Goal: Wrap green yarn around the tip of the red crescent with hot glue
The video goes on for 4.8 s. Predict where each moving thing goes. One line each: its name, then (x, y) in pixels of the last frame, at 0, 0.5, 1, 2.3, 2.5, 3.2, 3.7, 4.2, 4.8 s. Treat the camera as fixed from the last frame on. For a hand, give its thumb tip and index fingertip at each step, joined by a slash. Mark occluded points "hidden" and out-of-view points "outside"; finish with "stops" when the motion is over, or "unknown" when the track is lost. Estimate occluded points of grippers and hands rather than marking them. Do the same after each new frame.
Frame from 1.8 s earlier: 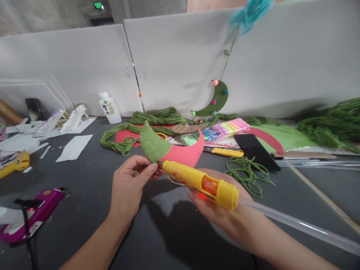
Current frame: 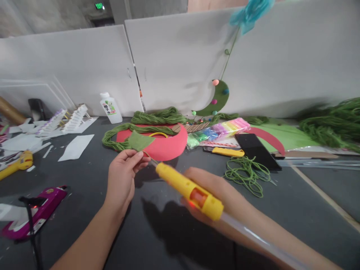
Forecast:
yellow hot glue gun: (188, 191) (161, 218) (165, 222) stops
red crescent with yarn-wrapped tip: (156, 147) (159, 148) (172, 154) (182, 178) (182, 178) (182, 182) (183, 178) (183, 180) (183, 182)
loose green yarn strand: (246, 173) (246, 173) (253, 175) (255, 174) (256, 174) (254, 174) stops
left hand: (144, 151)/(140, 154) (147, 153)/(141, 156) (157, 165)/(153, 168) (171, 174)/(165, 178) (170, 174)/(165, 178) (170, 175)/(164, 177) (171, 173)/(167, 172) (171, 173)/(167, 173) (175, 176)/(173, 175)
right hand: (189, 202)/(188, 199) (174, 219)/(164, 207) (169, 189)/(174, 181) (187, 171)/(187, 176) (187, 172)/(188, 177) (186, 172)/(196, 176) (191, 172)/(208, 179) (189, 173)/(207, 179) (189, 175)/(205, 181)

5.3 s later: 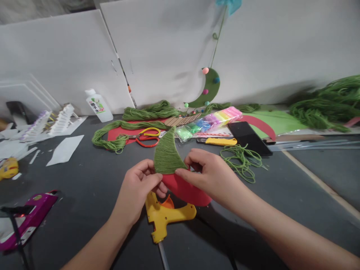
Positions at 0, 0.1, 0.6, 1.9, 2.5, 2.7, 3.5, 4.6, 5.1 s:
yellow hot glue gun: (161, 216) (161, 216) (161, 216) (161, 216) (161, 216) (161, 216) (161, 216) (156, 225) (204, 190)
red crescent with yarn-wrapped tip: (173, 177) (173, 177) (174, 178) (174, 189) (177, 191) (175, 191) (171, 181) (157, 155) (161, 167)
left hand: (165, 173)/(165, 172) (165, 173)/(165, 173) (164, 175)/(165, 173) (172, 185)/(167, 185) (171, 187)/(171, 183) (170, 187)/(170, 182) (162, 176)/(164, 174) (146, 156)/(133, 172) (157, 167)/(142, 179)
right hand: (180, 169)/(193, 174) (179, 169)/(193, 175) (180, 170)/(193, 175) (179, 179)/(188, 182) (179, 178)/(186, 184) (178, 178)/(185, 185) (182, 178)/(178, 167) (168, 232)/(163, 220) (190, 195)/(197, 200)

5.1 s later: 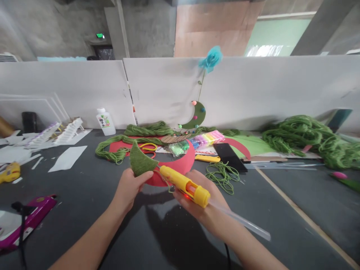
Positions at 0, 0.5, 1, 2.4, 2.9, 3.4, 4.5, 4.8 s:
yellow hot glue gun: (184, 184) (183, 189) (181, 189) (182, 187) (183, 186) hidden (155, 225) (155, 225)
red crescent with yarn-wrapped tip: (156, 173) (156, 171) (157, 171) (156, 175) (156, 175) (157, 176) (162, 189) (164, 195)
left hand: (153, 172)/(141, 181) (153, 172)/(141, 183) (154, 173)/(142, 185) (155, 174)/(144, 181) (155, 174)/(145, 181) (153, 174)/(143, 180) (160, 190)/(157, 195) (159, 190)/(157, 194)

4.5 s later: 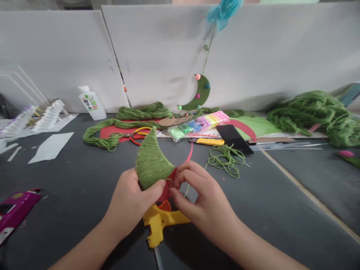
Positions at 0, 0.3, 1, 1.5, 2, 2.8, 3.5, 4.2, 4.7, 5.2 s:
red crescent with yarn-wrapped tip: (164, 180) (168, 188) (172, 194) (172, 189) (173, 189) (171, 189) (171, 194) (169, 195) (171, 196) (156, 173)
left hand: (162, 181)/(158, 187) (161, 181)/(159, 186) (166, 184)/(166, 186) (171, 177)/(173, 163) (172, 183)/(174, 167) (171, 182)/(172, 164) (173, 180)/(171, 167) (169, 181)/(167, 159) (168, 183)/(163, 159) (151, 158)/(142, 146)
right hand: (176, 187)/(178, 194) (175, 184)/(179, 182) (181, 179)/(182, 181) (184, 178)/(186, 185) (182, 178)/(185, 186) (183, 179)/(186, 187) (180, 181)/(184, 190) (177, 181)/(179, 190) (177, 183)/(180, 190) (193, 168)/(182, 161)

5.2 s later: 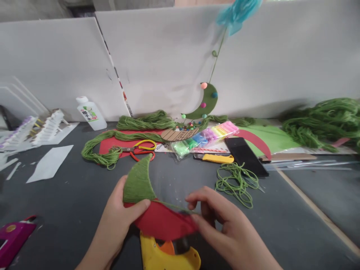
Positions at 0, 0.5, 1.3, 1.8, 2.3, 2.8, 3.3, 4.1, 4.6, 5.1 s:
yellow hot glue gun: (160, 257) (160, 257) (187, 234) (191, 221) (200, 242) (199, 248) (188, 252) (185, 242) (184, 243) (183, 244)
red crescent with yarn-wrapped tip: (154, 213) (133, 185) (151, 191) (146, 227) (142, 237) (136, 250) (138, 254) (138, 259) (139, 263) (139, 263)
left hand: (148, 194)/(140, 173) (128, 177)/(113, 161) (142, 182)/(131, 163) (140, 221)/(129, 199) (135, 226)/(125, 200) (129, 237)/(118, 204) (134, 240)/(122, 211) (138, 239)/(125, 214) (139, 244)/(127, 215) (139, 245)/(128, 216)
right hand: (198, 213)/(185, 205) (202, 195)/(194, 185) outside outside/(179, 266) outside outside outside outside unknown

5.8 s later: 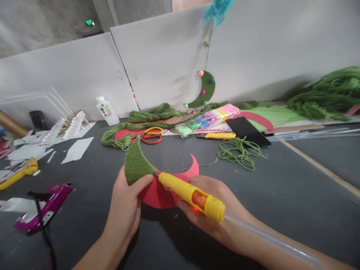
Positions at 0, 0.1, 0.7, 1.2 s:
yellow hot glue gun: (190, 194) (190, 194) (195, 182) (171, 216)
red crescent with yarn-wrapped tip: (154, 187) (154, 188) (156, 186) (131, 162)
left hand: (154, 171)/(145, 161) (154, 171)/(145, 161) (154, 172)/(145, 160) (127, 154)/(116, 147)
right hand: (184, 201)/(194, 209) (185, 201)/(196, 208) (185, 188)/(188, 192) (186, 222)/(177, 216)

